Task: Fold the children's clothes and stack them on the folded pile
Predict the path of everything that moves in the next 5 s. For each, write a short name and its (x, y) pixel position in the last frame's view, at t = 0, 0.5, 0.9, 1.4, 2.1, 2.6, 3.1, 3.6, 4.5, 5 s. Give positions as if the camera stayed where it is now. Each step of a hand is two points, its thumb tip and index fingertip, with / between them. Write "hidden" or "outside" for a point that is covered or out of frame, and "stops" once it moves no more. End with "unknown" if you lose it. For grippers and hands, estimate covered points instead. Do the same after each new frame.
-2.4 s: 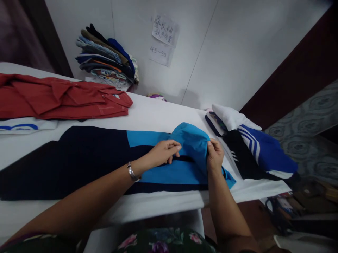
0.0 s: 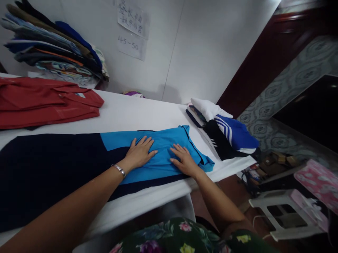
navy and turquoise hooded jacket: (114, 165) (114, 163) (113, 163) (111, 161) (146, 160) (154, 161) (154, 160) (151, 160) (146, 155) (145, 156)
left hand: (157, 151)/(155, 141) (157, 151)/(155, 140) (157, 150)/(153, 140) (158, 149)/(157, 138) (160, 164)/(161, 152) (125, 153)/(125, 145) (88, 143)/(78, 147) (95, 154)/(83, 142) (150, 164)/(152, 152) (151, 164)/(152, 152)
right hand: (171, 160)/(169, 149) (201, 151)/(199, 149) (192, 144)/(190, 149) (188, 145)/(187, 140) (196, 138)/(197, 131) (163, 152)/(162, 143) (164, 152)/(163, 142) (162, 151)/(161, 142) (224, 162)/(227, 153) (216, 163)/(215, 162)

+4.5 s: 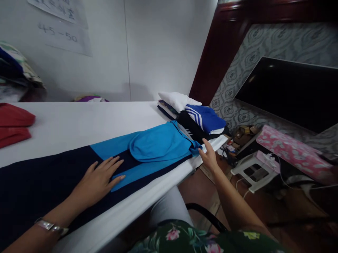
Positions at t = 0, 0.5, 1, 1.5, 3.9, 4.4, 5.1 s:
navy and turquoise hooded jacket: (114, 169) (114, 169) (109, 171) (107, 172) (151, 148) (160, 148) (163, 150)
left hand: (122, 176)/(123, 162) (123, 176)/(124, 161) (125, 176)/(125, 162) (123, 175)/(124, 162) (159, 108)/(155, 113) (158, 133)/(155, 126) (166, 148)/(163, 139)
right hand: (199, 148)/(201, 139) (193, 152)/(193, 151) (188, 153)/(186, 152) (182, 150)/(179, 147) unknown

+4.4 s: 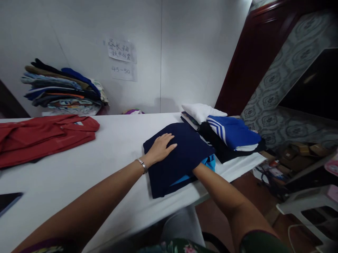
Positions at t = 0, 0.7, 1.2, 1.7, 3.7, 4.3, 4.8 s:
navy and turquoise hooded jacket: (177, 158) (181, 160) (176, 161) (177, 163) (178, 159) (151, 165) (155, 166)
left hand: (176, 143)/(174, 136) (184, 158)/(183, 149) (173, 135)/(171, 137) unknown

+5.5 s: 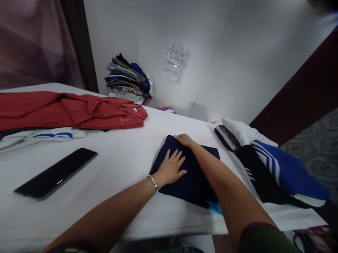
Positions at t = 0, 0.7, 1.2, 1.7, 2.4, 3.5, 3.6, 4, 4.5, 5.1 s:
navy and turquoise hooded jacket: (187, 172) (189, 171) (192, 171) (189, 170) (199, 166) (201, 166) (201, 166) (198, 166) (196, 166) (194, 168)
left hand: (187, 171)/(185, 157) (187, 170)/(186, 157) (187, 169)/(186, 157) (174, 147)/(171, 142) (174, 152)/(170, 150) (176, 145)/(176, 146) (176, 145)/(177, 146) (174, 143)/(174, 144) (174, 142)/(172, 147) (173, 143)/(172, 148)
right hand: (174, 136)/(175, 142) (168, 137)/(169, 140) (205, 149)/(205, 148) (223, 174)/(221, 170) unknown

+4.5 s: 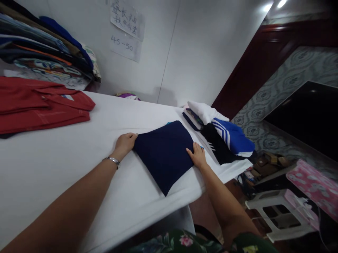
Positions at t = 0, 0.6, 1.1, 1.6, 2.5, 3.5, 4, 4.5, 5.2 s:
right hand: (187, 148)/(193, 142) (171, 132)/(175, 125) (166, 132)/(170, 127) unknown

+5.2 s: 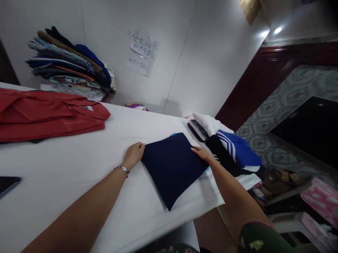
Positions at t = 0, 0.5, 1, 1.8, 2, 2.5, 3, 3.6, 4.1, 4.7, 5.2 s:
right hand: (191, 148)/(192, 146) (191, 149)/(193, 156) (193, 152)/(195, 158) (186, 163)/(186, 154) (183, 166)/(182, 157) (211, 163)/(212, 158) (209, 167)/(207, 166) (207, 163)/(206, 161) (198, 155)/(197, 160) (200, 155)/(195, 153) (201, 154)/(196, 148)

